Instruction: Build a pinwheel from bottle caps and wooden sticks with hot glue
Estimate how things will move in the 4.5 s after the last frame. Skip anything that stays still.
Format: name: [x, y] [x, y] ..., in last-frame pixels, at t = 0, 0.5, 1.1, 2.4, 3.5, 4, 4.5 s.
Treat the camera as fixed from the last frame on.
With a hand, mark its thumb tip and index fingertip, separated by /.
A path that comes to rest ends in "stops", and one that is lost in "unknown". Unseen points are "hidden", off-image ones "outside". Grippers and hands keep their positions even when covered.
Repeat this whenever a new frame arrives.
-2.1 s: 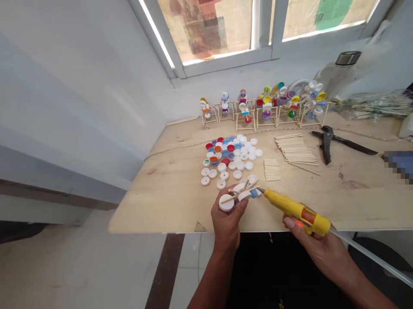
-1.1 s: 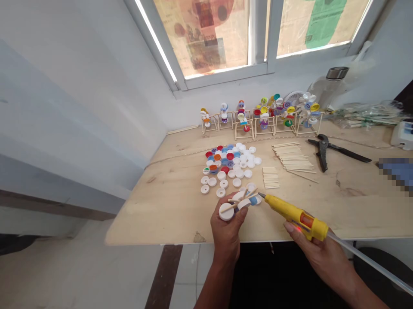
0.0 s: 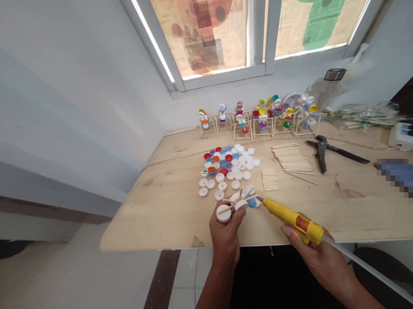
bottle-cap and stick pinwheel: [240, 205] [233, 206] [231, 210] [229, 208] [232, 207] [246, 209] [251, 208]
yellow hot glue gun: [296, 221] [340, 198] [339, 169] stops
white bottle cap: [257, 202] [257, 202] [257, 202] [257, 202] [262, 204] [269, 203] [265, 203]
left hand: [245, 208]/[236, 207] [232, 209]/[228, 206] [231, 212]/[226, 209] [229, 210]/[225, 204] [232, 210]/[226, 206] [246, 210]/[238, 204] [251, 208]/[244, 201]
right hand: [285, 230]/[286, 232] [334, 204]/[333, 198] [348, 172]/[340, 168] [349, 180]/[340, 172] [262, 205]/[261, 201] [273, 208]/[269, 205] [270, 210]/[265, 207]

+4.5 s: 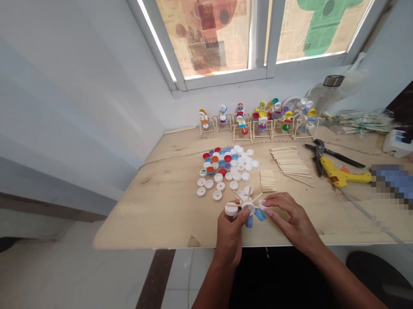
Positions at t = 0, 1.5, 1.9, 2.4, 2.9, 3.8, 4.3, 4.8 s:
bottle-cap and stick pinwheel: [248, 209] [247, 208] [253, 216] [247, 218] [224, 209] [228, 207] [236, 208] [240, 207]
white bottle cap: [263, 204] [263, 207] [267, 227] [258, 231] [238, 213] [244, 212] [254, 213] [259, 212]
white bottle cap: [248, 191] [248, 191] [248, 191] [248, 191] [248, 192] [266, 207] [263, 204] [263, 204]
left hand: [248, 209]/[241, 202] [249, 206]/[246, 204] [258, 218]/[251, 207] [248, 223]/[246, 213] [222, 209]/[221, 206] [227, 208]/[225, 206] [236, 208]/[234, 205] [241, 207]/[238, 204]
right hand: [267, 212]/[262, 208] [271, 216]/[266, 204] [261, 216]/[255, 195] [251, 218]/[250, 196] [251, 194]/[248, 194] [270, 212]/[270, 215] [334, 196]/[330, 187] [311, 187]/[310, 185]

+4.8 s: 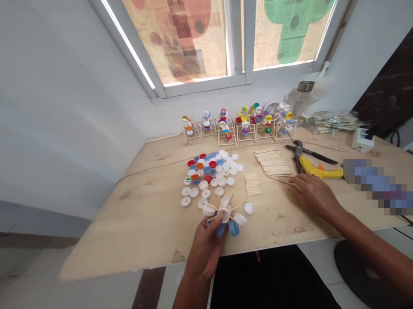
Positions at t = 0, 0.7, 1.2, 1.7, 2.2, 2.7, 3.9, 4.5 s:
bottle-cap and stick pinwheel: [223, 215] [220, 213] [218, 220] [208, 228] [191, 228] [194, 224] [224, 196] [231, 199]
white bottle cap: [240, 219] [236, 217] [236, 226] [226, 237] [208, 234] [211, 229] [239, 202] [245, 206]
white bottle cap with center hole: [206, 194] [206, 194] [206, 194] [206, 194] [203, 191] [217, 191] [263, 200] [262, 200]
thin wooden stick: [281, 180] [271, 186] [234, 212] [228, 205] hidden hidden [215, 196] [215, 196]
left hand: [224, 215]/[222, 212] [218, 214]/[217, 210] [215, 221]/[218, 217] [205, 229]/[207, 221] [185, 229]/[190, 221] [191, 225]/[196, 218] [224, 194]/[224, 193] [230, 197]/[229, 192]
right hand: [293, 186]/[291, 185] [283, 192]/[284, 194] [242, 222]/[241, 217] [237, 206]/[236, 207] [208, 192]/[207, 195] [220, 194]/[215, 186] [266, 204]/[263, 196] [266, 204]/[262, 198]

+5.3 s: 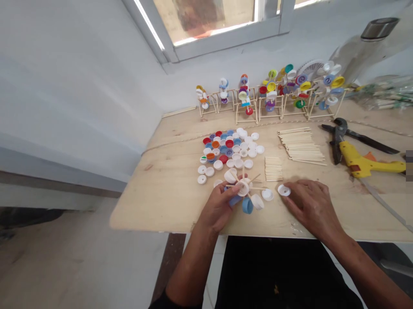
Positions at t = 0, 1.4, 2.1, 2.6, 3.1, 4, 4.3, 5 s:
bottle-cap and stick pinwheel: [243, 188] [224, 204] [257, 207] [316, 185] [289, 200] [245, 224] [220, 215] [233, 202]
white bottle cap: [257, 202] [241, 215] [273, 218] [324, 204] hidden hidden [234, 223] [247, 212]
white bottle cap with center hole: [284, 190] [263, 193] [265, 192] stops
left hand: [242, 186]/[245, 181] [219, 204]/[219, 204] [256, 209]/[251, 197] [228, 186]/[238, 191] [229, 191]/[232, 186] [243, 233]/[241, 220] [218, 216]/[216, 208] [232, 203]/[230, 198]
right hand: [287, 194]/[284, 188] [264, 196]/[263, 192] [267, 209]/[264, 196] [309, 190]/[303, 185] unknown

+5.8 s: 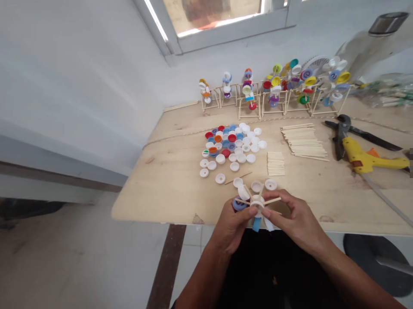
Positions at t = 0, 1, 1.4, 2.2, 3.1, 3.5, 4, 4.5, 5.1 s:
bottle-cap and stick pinwheel: [257, 207] [244, 198] [245, 197] [248, 198] [253, 200] [253, 200] [250, 199] [241, 199] [234, 199]
yellow hot glue gun: [358, 155] [356, 156] [357, 156] hidden [313, 223] [313, 221] [312, 220] [389, 171] [361, 153]
white bottle cap: [268, 223] [259, 207] [259, 206] [258, 198] hidden hidden [260, 198] [255, 204] [249, 203]
left hand: [258, 208]/[258, 201] [245, 197]/[242, 193] [245, 196]/[242, 194] [251, 200]/[242, 190] [258, 206]/[248, 196] [257, 206]/[248, 196] [253, 202]/[243, 189] [241, 201]/[235, 196] [234, 200]/[229, 195]
right hand: [265, 208]/[263, 198] [375, 169]/[375, 153] [365, 165]/[364, 154] unknown

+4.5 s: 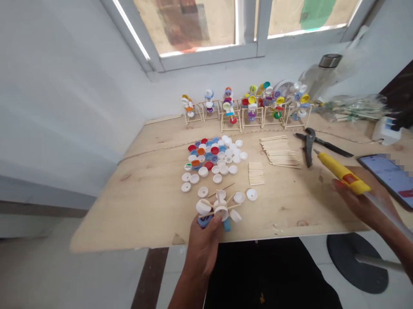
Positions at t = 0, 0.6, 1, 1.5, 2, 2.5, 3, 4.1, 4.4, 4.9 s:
bottle-cap and stick pinwheel: [221, 212] [214, 212] [212, 212] [217, 213] [206, 216] [202, 213] [207, 212] [197, 219] stops
yellow hot glue gun: [343, 174] [325, 159] [324, 163] [317, 163] stops
white bottle cap: [236, 215] [229, 215] [227, 215] [230, 216] [220, 217] [216, 216] [221, 216] [212, 223] stops
white bottle cap with center hole: [252, 194] [252, 194] [252, 194] [251, 194] [238, 211] [222, 209] stops
left hand: [221, 214]/[216, 210] [214, 214]/[210, 209] [212, 214]/[209, 210] [216, 216]/[212, 207] [204, 218]/[200, 208] [201, 215]/[198, 208] [205, 214]/[204, 208] [193, 220]/[192, 214] stops
right hand: [336, 179]/[336, 172] [328, 164]/[325, 156] [334, 168]/[335, 156] [254, 200]/[250, 190] [240, 215]/[235, 205] [241, 202]/[239, 192] [244, 202]/[240, 195] [214, 163]/[211, 158] [212, 161]/[211, 157] [206, 167]/[207, 163]

